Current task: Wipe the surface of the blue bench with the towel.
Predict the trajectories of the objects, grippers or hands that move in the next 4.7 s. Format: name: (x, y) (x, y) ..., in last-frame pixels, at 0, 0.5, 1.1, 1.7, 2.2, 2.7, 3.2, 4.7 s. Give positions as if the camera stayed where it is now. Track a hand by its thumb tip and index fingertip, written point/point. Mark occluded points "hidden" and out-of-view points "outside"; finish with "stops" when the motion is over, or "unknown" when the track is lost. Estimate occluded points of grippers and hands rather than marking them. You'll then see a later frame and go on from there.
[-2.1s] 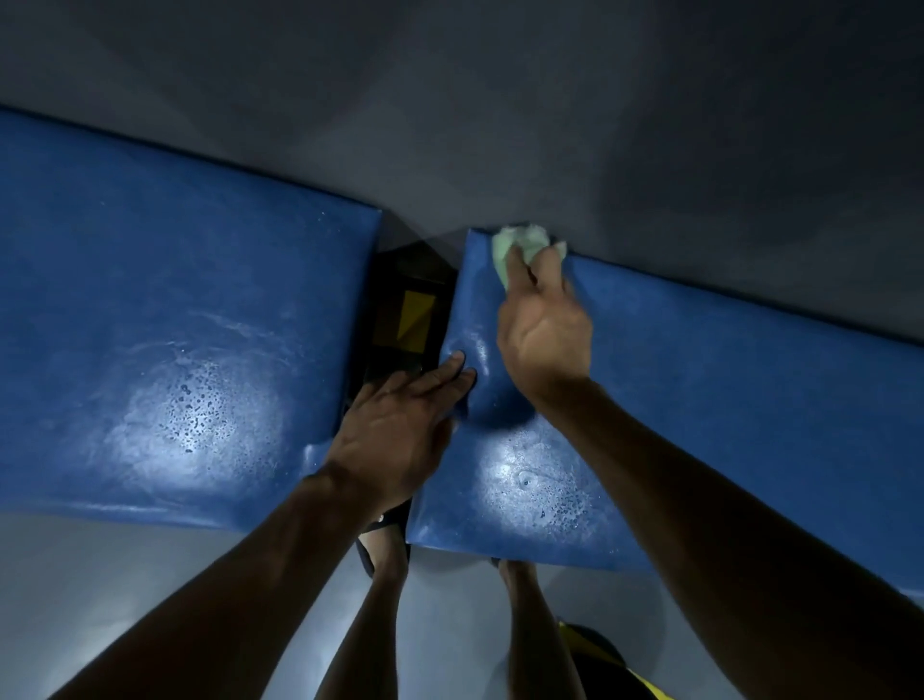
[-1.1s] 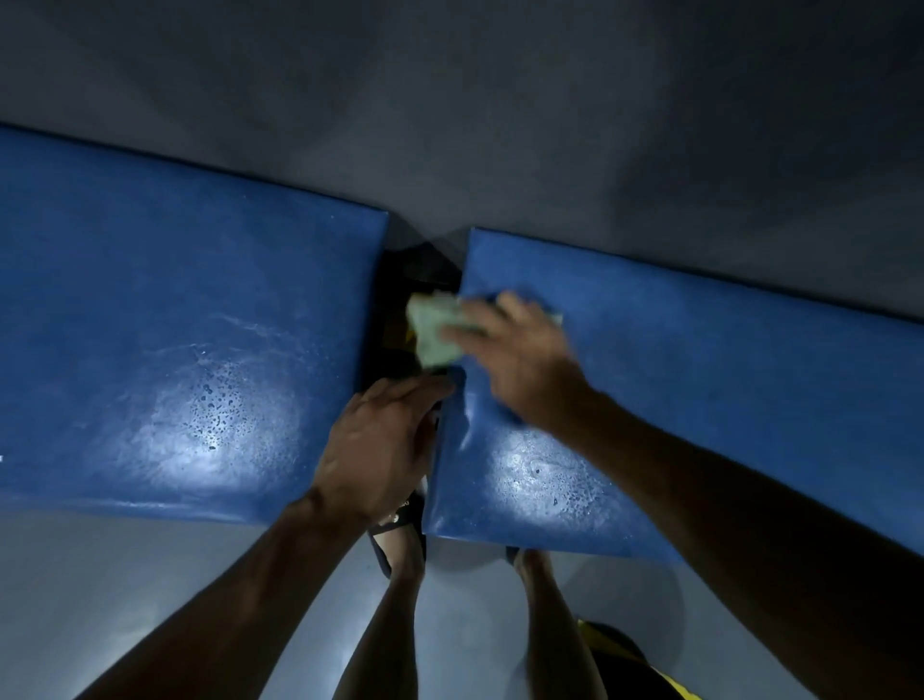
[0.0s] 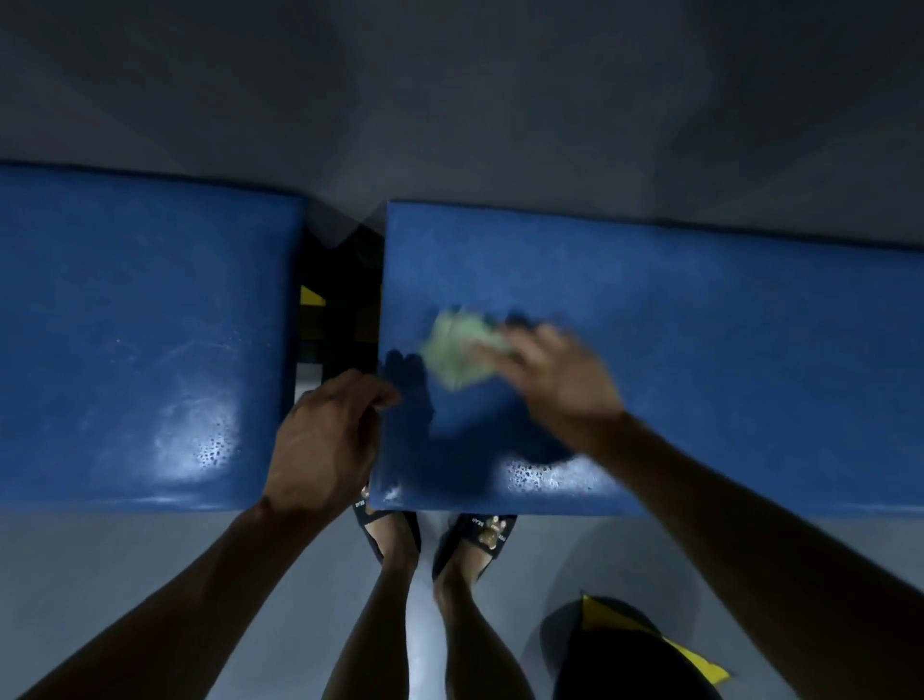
light green towel: (462, 349) (576, 377) (667, 421) (488, 365) (371, 521) (345, 501) (344, 463) (89, 441)
left hand: (368, 408)/(395, 399) (394, 451)/(420, 443) (355, 499)/(377, 490) (249, 502)/(283, 485) (196, 521)/(234, 495) (191, 530)/(229, 504) (117, 559)/(163, 521) outside
right hand: (520, 366)/(478, 341) (633, 427)/(596, 382) (671, 473)/(682, 428) (498, 429)/(484, 371) (417, 510)/(374, 507) (381, 489)/(368, 493) (369, 465)/(357, 452) (141, 487)/(98, 437)

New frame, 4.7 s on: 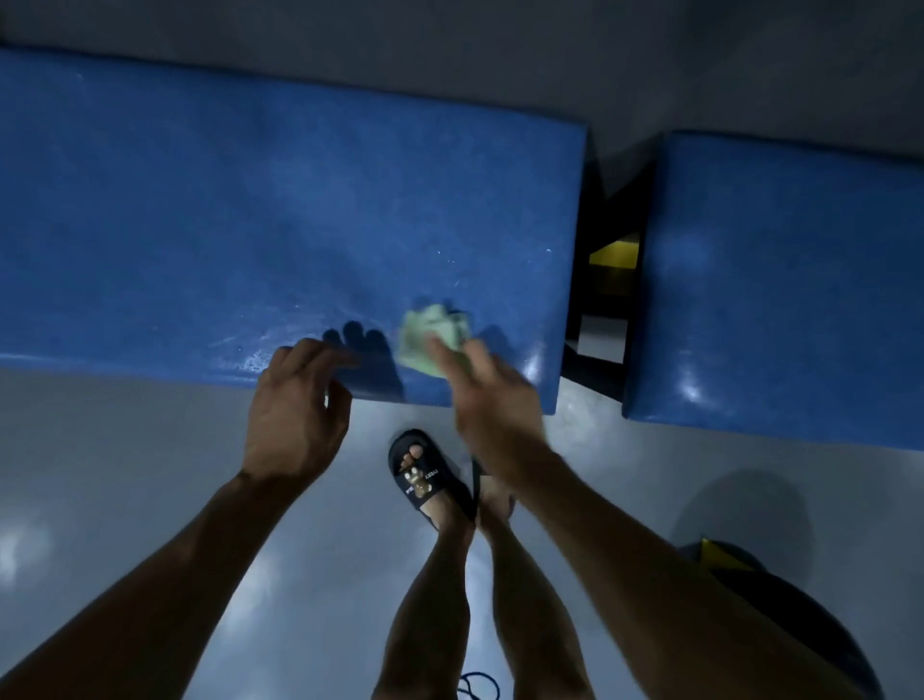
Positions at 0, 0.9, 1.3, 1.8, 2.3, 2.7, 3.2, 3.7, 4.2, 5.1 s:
light green towel: (433, 338) (405, 339) (443, 335) (456, 274) (547, 217) (542, 258) (594, 262) (374, 224) (303, 265) (364, 121)
left hand: (335, 385)/(354, 362) (192, 343)/(218, 326) (180, 332)/(206, 311) (220, 313)/(244, 289) (284, 290)/(311, 254) (307, 288)/(326, 242) (283, 307)/(294, 263) (309, 313)/(291, 229) (302, 344)/(267, 236) (324, 301)/(299, 213)
right hand: (472, 380)/(442, 335) (377, 389)/(401, 329) (439, 380)/(452, 323) (463, 318)/(461, 271) (547, 270)/(555, 216) (538, 306)/(545, 249) (569, 296)/(598, 256) (412, 258)/(382, 219) (337, 303)/(299, 281) (378, 177)/(370, 145)

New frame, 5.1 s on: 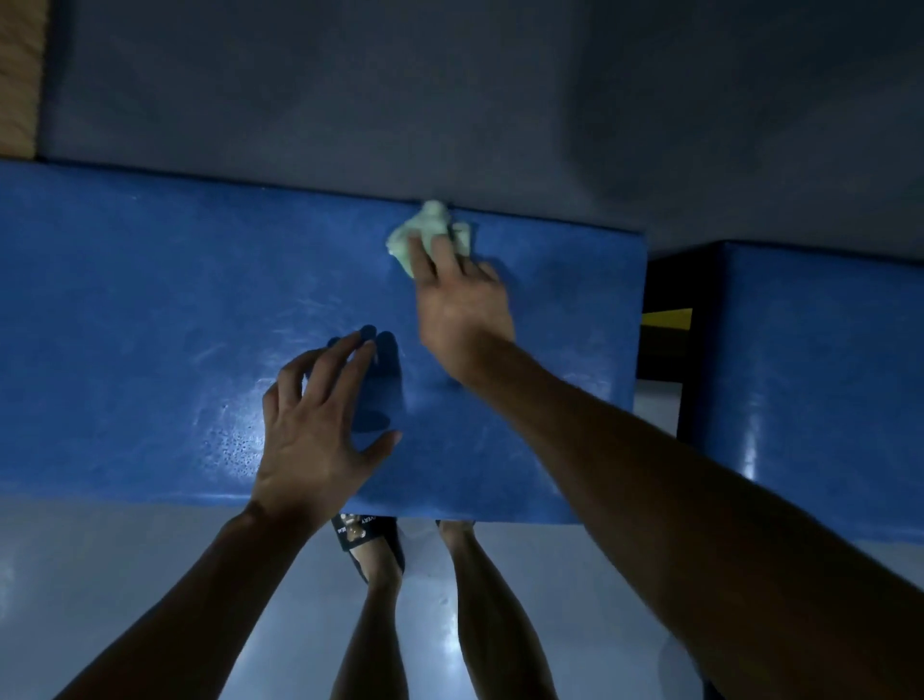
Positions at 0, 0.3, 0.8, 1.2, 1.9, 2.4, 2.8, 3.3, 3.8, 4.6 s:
light green towel: (427, 238) (645, 247) (656, 254) (627, 238) (424, 219) (226, 197) (296, 213) (434, 281) (502, 328) (285, 430)
left hand: (396, 436)/(366, 342) (399, 420)/(370, 332) (379, 427)/(358, 338) (334, 425)/(311, 348) (180, 396)/(167, 319) (113, 386)/(113, 312) (87, 393)/(80, 317) (118, 405)/(113, 332) (144, 422)/(144, 357) (159, 516)/(163, 447)
right hand: (444, 296)/(430, 258) (641, 298)/(647, 244) (644, 266)/(654, 246) (622, 281)/(641, 233) (439, 269)/(440, 221) (234, 250)/(242, 206) (277, 260)/(292, 214) (407, 336)/(433, 273) (483, 385)/(511, 324) (305, 494)/(288, 435)

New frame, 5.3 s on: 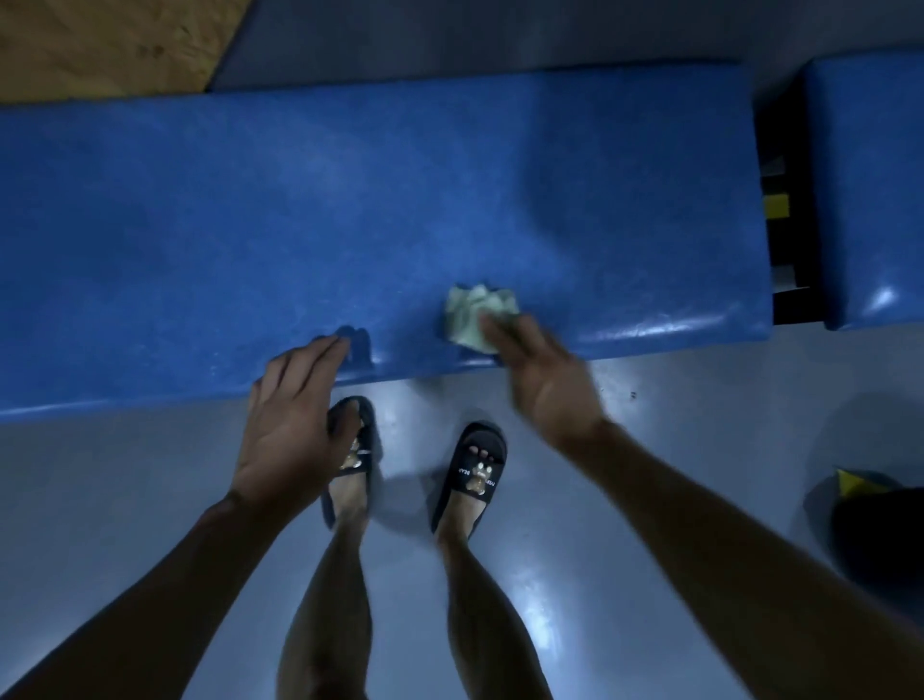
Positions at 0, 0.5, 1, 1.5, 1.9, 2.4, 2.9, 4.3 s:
light green towel: (479, 316) (316, 310) (412, 294) (466, 274) (222, 320) (221, 263) (499, 229) (424, 135)
left hand: (350, 405)/(338, 342) (278, 407)/(261, 335) (185, 403)/(168, 326) (115, 389)/(106, 317) (106, 361)/(102, 285) (110, 324)/(117, 267) (151, 292)/(165, 239) (171, 292)/(160, 227)
right hand: (517, 361)/(491, 317) (329, 375)/(316, 312) (403, 353)/(407, 291) (465, 344)/(468, 277) (263, 359)/(235, 317) (241, 326)/(224, 270) (474, 293)/(492, 228) (401, 195)/(419, 133)

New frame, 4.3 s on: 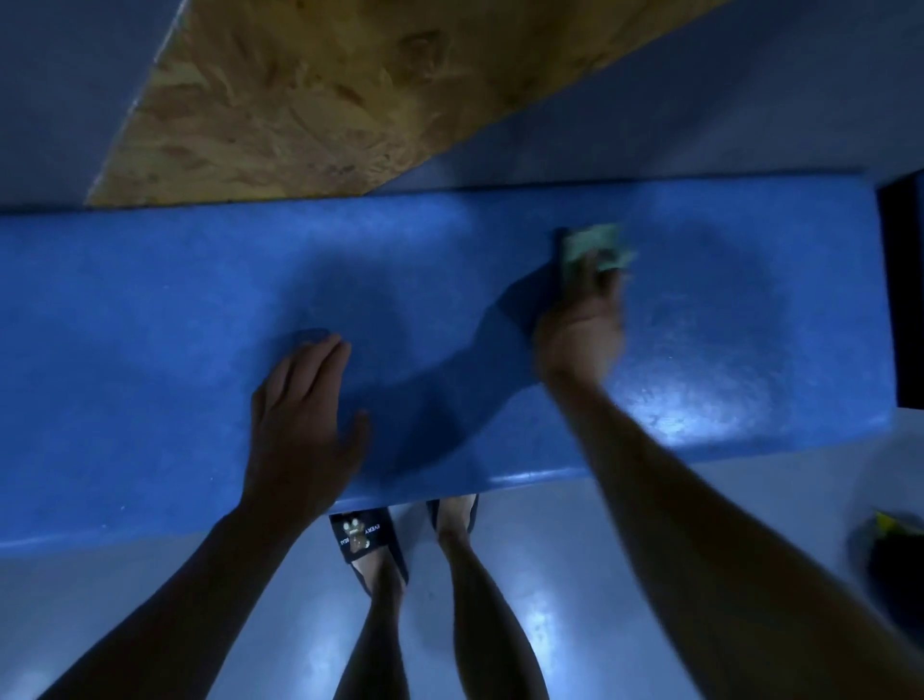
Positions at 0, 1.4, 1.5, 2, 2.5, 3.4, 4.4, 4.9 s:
light green towel: (595, 251) (435, 214) (409, 226) (660, 194) (555, 194) (436, 204) (221, 302) (270, 325)
left hand: (357, 418)/(340, 348) (356, 359)/(341, 297) (357, 356)/(343, 293) (358, 355)/(346, 289) (286, 372)/(277, 308) (122, 408)/(123, 338) (108, 402)/(116, 335) (120, 433)/(137, 367)
right hand: (565, 306)/(587, 247) (454, 279)/(441, 228) (455, 278)/(420, 236) (628, 249)/(656, 191) (565, 226)/(580, 199) (430, 248)/(452, 213) (238, 360)/(231, 323) (263, 382)/(258, 337)

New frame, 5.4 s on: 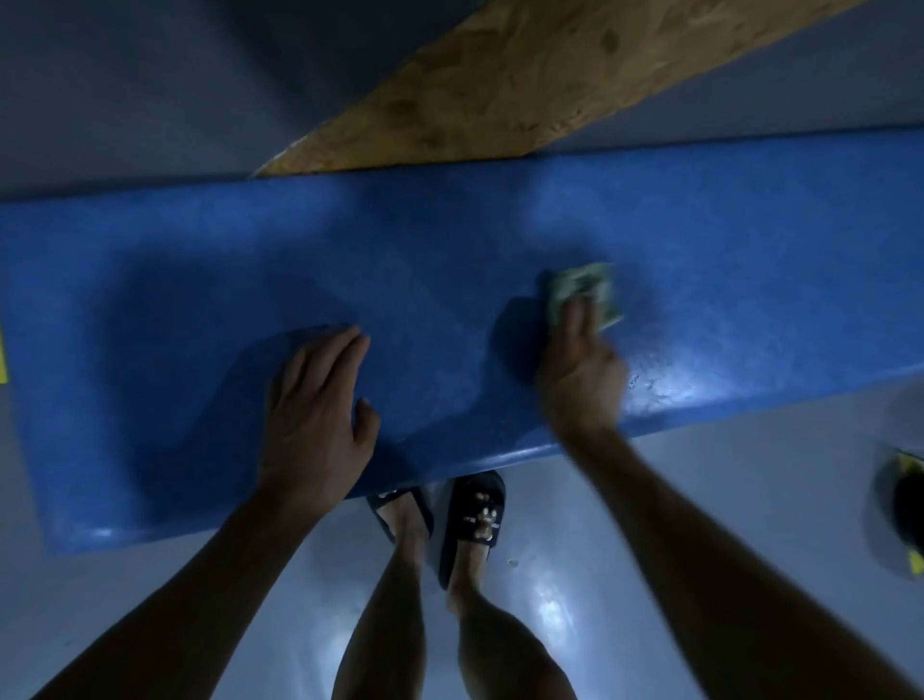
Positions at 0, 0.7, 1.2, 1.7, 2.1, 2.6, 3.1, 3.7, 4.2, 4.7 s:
light green towel: (582, 296) (530, 359) (678, 360) (656, 381) (469, 423) (566, 369) (555, 371) (493, 386) (382, 407) (296, 392)
left hand: (358, 404)/(357, 339) (394, 452)/(385, 386) (410, 479)/(405, 412) (418, 492)/(417, 423) (384, 528)/(370, 454) (299, 534)/(282, 459) (253, 528)/(221, 448) (225, 523)/(203, 456) (219, 530)/(200, 453) (215, 529)/(205, 447)
right hand: (566, 344)/(572, 303) (523, 414)/(518, 381) (675, 417)/(687, 366) (674, 421)/(669, 379) (480, 472)/(465, 433) (545, 422)/(561, 376) (549, 437)/(563, 389) (492, 454)/(503, 405) (400, 475)/(396, 423) (340, 429)/(316, 389)

